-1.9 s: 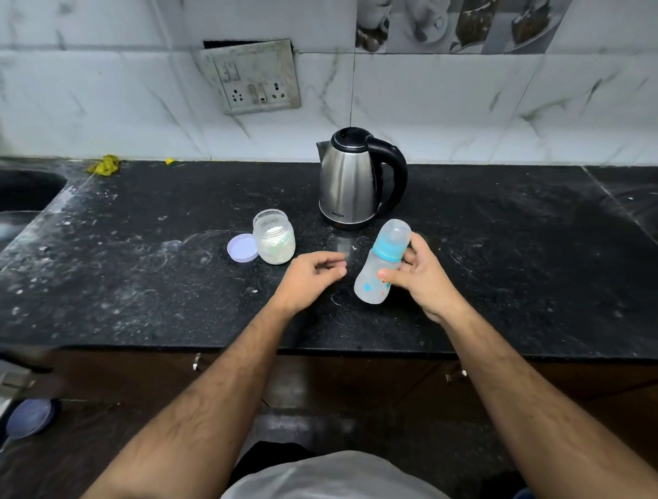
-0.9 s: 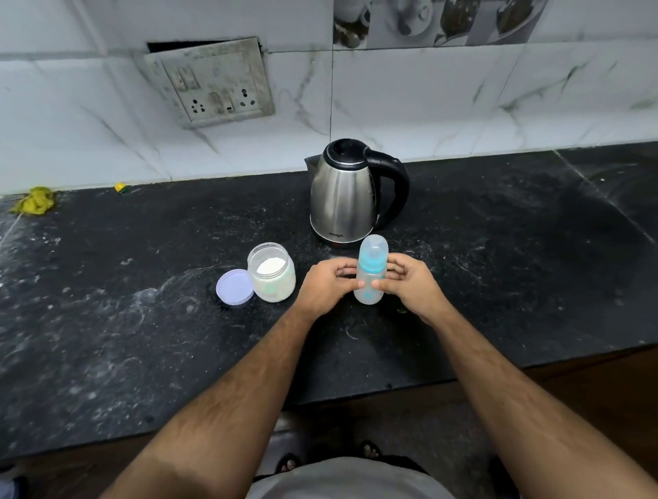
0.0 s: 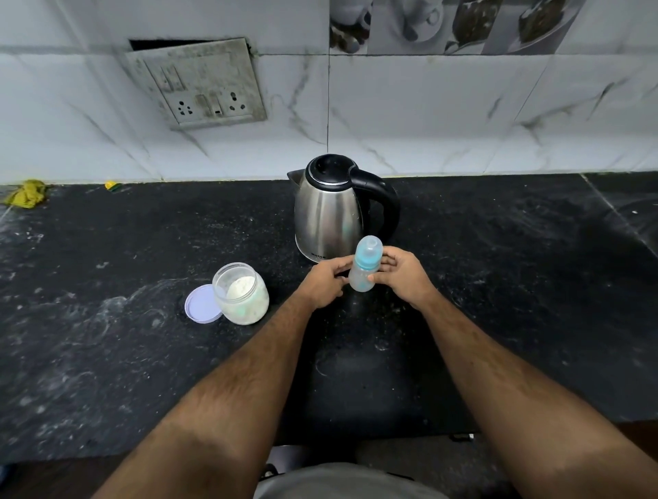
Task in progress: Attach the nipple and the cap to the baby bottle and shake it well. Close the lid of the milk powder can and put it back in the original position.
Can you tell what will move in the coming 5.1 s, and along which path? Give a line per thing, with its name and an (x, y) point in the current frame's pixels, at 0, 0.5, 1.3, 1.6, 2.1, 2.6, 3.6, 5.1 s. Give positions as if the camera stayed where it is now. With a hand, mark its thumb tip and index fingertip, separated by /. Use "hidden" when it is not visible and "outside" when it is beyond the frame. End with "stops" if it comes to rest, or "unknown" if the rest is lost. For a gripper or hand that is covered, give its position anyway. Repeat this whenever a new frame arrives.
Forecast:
clear jar of milk powder: (242, 295) (242, 295) (242, 295) (242, 295) (242, 295) (252, 293) (270, 290) (273, 288)
round lavender jar lid: (204, 303) (204, 303) (204, 303) (204, 303) (208, 303) (211, 294) (257, 240) (271, 239)
left hand: (344, 283)/(360, 257) (347, 284)/(353, 259) (256, 311)/(263, 298) (187, 315)/(193, 301) (212, 331)/(209, 274) (221, 308)/(206, 267) (254, 248)/(248, 228) (237, 237)/(248, 224)
right hand: (370, 284)/(369, 256) (371, 285)/(371, 256) (302, 311)/(297, 310) (261, 317)/(272, 293) (225, 331)/(261, 271) (237, 318)/(263, 282) (253, 296)/(272, 270) (263, 306)/(268, 269)

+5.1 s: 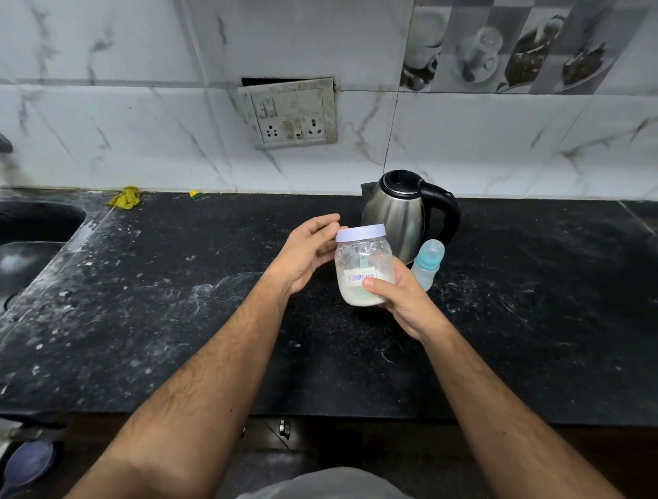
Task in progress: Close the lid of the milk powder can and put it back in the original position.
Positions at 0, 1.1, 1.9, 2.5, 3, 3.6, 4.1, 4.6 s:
clear jar of milk powder: (365, 271) (363, 269) (356, 273) (354, 264) (354, 262) (364, 263) (358, 296) (365, 281)
round lavender jar lid: (361, 233) (361, 231) (359, 235) (359, 221) (361, 222) (363, 226) (362, 267) (366, 262)
left hand: (336, 228)/(341, 220) (348, 230)/(338, 213) (369, 232)/(361, 219) (366, 221)/(361, 213) (372, 223)/(365, 201) (339, 241)/(352, 240) (342, 285)/(344, 273) (352, 279)/(350, 263)
right hand: (361, 282)/(359, 256) (355, 283)/(361, 255) (352, 286)/(352, 257) (339, 283)/(351, 248) (336, 288)/(353, 245) (346, 288)/(365, 246) (367, 320)/(375, 282) (371, 304)/(379, 266)

